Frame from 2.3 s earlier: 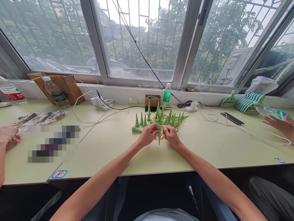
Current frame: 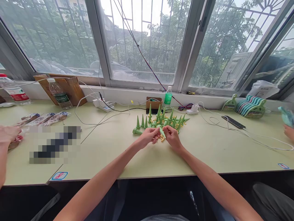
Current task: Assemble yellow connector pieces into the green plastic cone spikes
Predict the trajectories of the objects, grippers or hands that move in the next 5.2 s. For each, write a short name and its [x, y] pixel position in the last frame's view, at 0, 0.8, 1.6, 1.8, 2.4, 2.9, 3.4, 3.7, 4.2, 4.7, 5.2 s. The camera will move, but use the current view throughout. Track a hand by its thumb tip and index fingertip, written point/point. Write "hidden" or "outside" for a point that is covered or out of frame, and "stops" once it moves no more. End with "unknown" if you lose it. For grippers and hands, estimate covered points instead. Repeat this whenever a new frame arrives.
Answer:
green plastic cone spike: [162, 131] [163, 130] [160, 132] [160, 132] [159, 130] [158, 129] [158, 130] [157, 129] [157, 128] [153, 129] [153, 132]
left hand: [161, 127]/[160, 136] [163, 133]/[165, 132] [160, 129]/[161, 135] [161, 130]/[158, 136] [161, 131]/[160, 133] [162, 130]/[163, 128] [161, 133]/[160, 131] [161, 132]/[161, 131] [161, 131]/[160, 131] [157, 125]/[150, 131] [157, 128]/[151, 132]
right hand: [164, 128]/[164, 133] [165, 127]/[168, 135] [163, 130]/[166, 136] [163, 130]/[167, 137] [162, 130]/[165, 136] [159, 133]/[164, 137] [159, 135]/[165, 139] [159, 135]/[165, 139] [159, 133]/[163, 137] [156, 140]/[159, 140] [159, 136]/[160, 138]

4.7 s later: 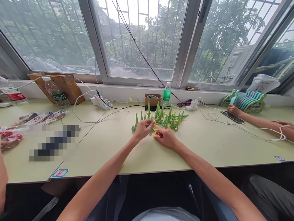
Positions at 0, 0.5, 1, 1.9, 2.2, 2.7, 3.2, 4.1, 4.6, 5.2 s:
green plastic cone spike: [152, 126] [151, 129] [154, 132] [153, 128] [153, 129] [153, 128] [154, 127] stops
left hand: [156, 122]/[149, 128] [156, 125]/[149, 129] [159, 130]/[154, 132] [156, 133]/[156, 132] [156, 131]/[156, 131] [156, 130]/[156, 131] stops
right hand: [155, 137]/[158, 137] [158, 132]/[159, 135] [161, 128]/[162, 129] [162, 129]/[162, 131] [162, 130]/[163, 133] [162, 129]/[162, 133] [160, 129]/[160, 130] stops

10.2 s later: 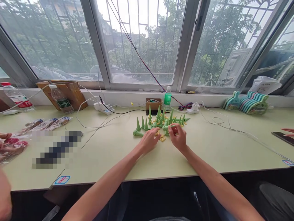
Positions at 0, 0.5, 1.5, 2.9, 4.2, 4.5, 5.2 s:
green plastic cone spike: [167, 131] [163, 125] [156, 126] [154, 130] hidden hidden hidden
green plastic cone spike: [138, 133] [138, 133] [138, 133] [145, 134] [149, 138] stops
left hand: [160, 135]/[161, 130] [160, 137]/[160, 136] [159, 136]/[160, 135] [143, 137]/[147, 136] [153, 127]/[149, 132] stops
right hand: [169, 128]/[170, 128] [162, 121]/[162, 123] [160, 120]/[160, 124] [159, 132]/[158, 134] [154, 139]/[154, 137] [154, 138]/[155, 137] [155, 136]/[157, 138]

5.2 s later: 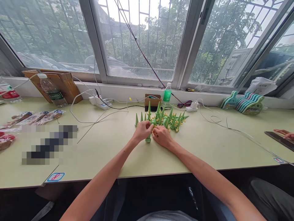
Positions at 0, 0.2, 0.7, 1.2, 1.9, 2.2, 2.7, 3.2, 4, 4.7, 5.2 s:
green plastic cone spike: [148, 136] [149, 136] [150, 136] [152, 135] [153, 133] stops
small yellow connector piece: hidden hidden [154, 131] [157, 129] [157, 128] [156, 127] [157, 126] [160, 124] [158, 126] stops
left hand: [153, 125]/[148, 130] [153, 125]/[148, 130] [154, 125]/[149, 130] [155, 125]/[152, 130] [156, 129]/[157, 131] [156, 128]/[155, 130] [157, 126]/[155, 129] [157, 128]/[155, 130] [156, 130]/[155, 132] [157, 126]/[151, 130] [158, 126]/[151, 130]
right hand: [153, 133]/[155, 135] [154, 132]/[155, 135] [155, 131]/[156, 134] [158, 129]/[158, 131] [158, 129]/[159, 132] [157, 129]/[157, 128] [158, 127]/[158, 128] [160, 125]/[159, 125] [158, 126]/[159, 129] [157, 128]/[159, 134] [157, 128]/[159, 133]

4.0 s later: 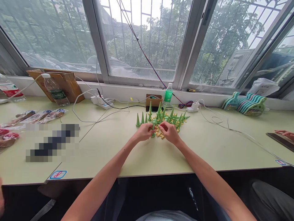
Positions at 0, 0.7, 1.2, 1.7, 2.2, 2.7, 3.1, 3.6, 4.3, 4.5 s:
left hand: [157, 130]/[156, 132] [158, 126]/[152, 130] [159, 126]/[152, 130] [159, 127]/[152, 131] [160, 126]/[153, 131] [157, 122]/[152, 127] [157, 123]/[154, 130] [155, 119]/[154, 124] [160, 127]/[156, 124] [160, 128]/[157, 124]

